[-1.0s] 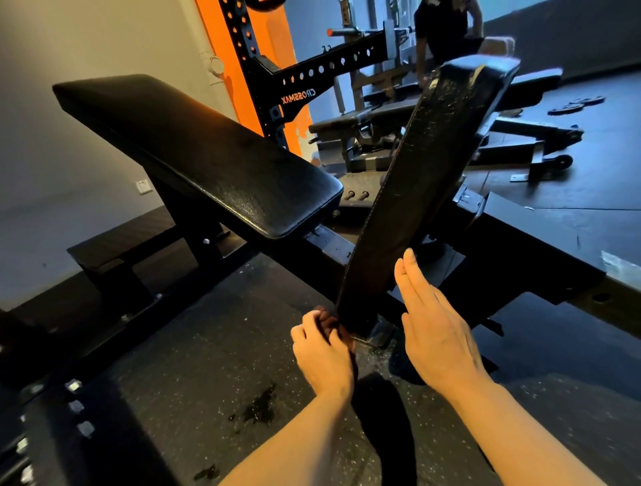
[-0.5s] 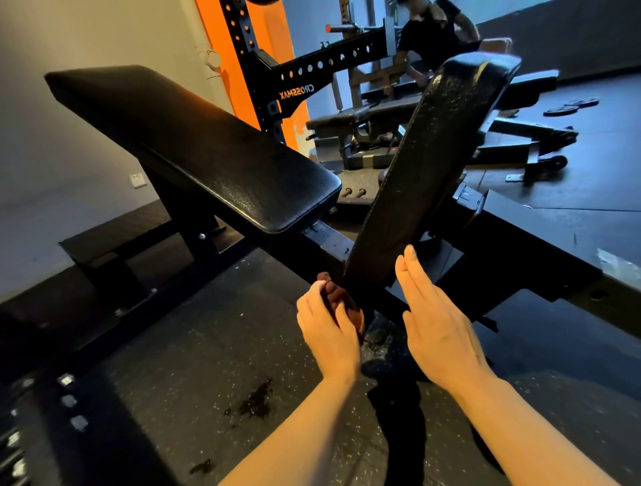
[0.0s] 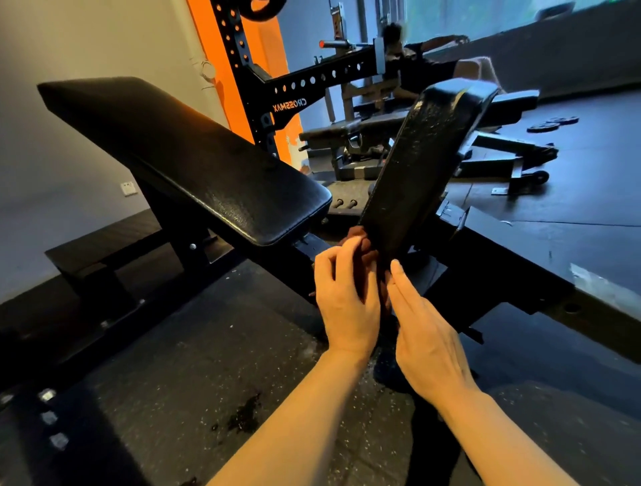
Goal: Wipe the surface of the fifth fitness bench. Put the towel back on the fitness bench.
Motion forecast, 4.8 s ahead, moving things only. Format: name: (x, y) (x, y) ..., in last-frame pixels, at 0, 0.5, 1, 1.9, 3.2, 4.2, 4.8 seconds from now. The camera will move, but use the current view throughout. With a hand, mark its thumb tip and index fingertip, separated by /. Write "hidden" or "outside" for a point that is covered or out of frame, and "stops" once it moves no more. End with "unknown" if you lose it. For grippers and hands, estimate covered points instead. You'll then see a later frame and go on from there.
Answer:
dark red towel: (363, 253) (404, 170) (448, 134) (375, 229) (576, 214) hidden hidden
left hand: (367, 266)/(354, 242) (408, 183)/(401, 151) (455, 125)/(450, 86) (376, 239)/(372, 215) (634, 240)/(580, 208) unknown
right hand: (397, 323)/(394, 260) (435, 248)/(438, 177) (447, 238)/(457, 164) (407, 286)/(408, 236) (619, 231)/(610, 193) unknown

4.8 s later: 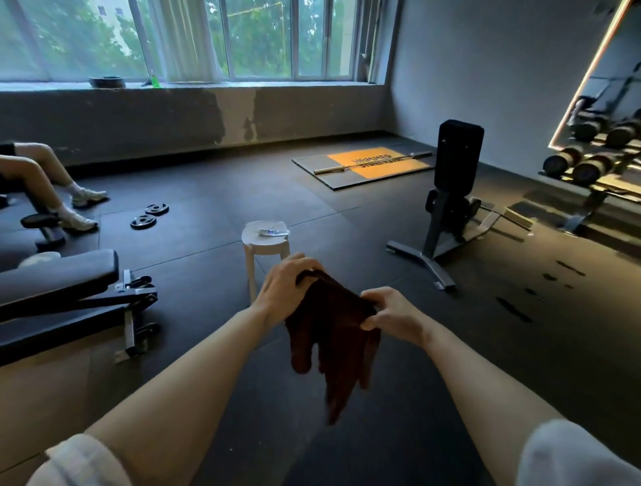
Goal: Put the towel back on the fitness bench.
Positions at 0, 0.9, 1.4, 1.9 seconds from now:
dark red towel: (334, 336) (274, 219) (256, 188) (264, 216)
left hand: (309, 276)/(321, 273) (255, 203)/(256, 205) (235, 184)/(238, 186) (253, 227)/(255, 226)
right hand: (366, 328)/(368, 322) (301, 205)/(299, 208) (279, 181)/(274, 183) (283, 212)/(279, 214)

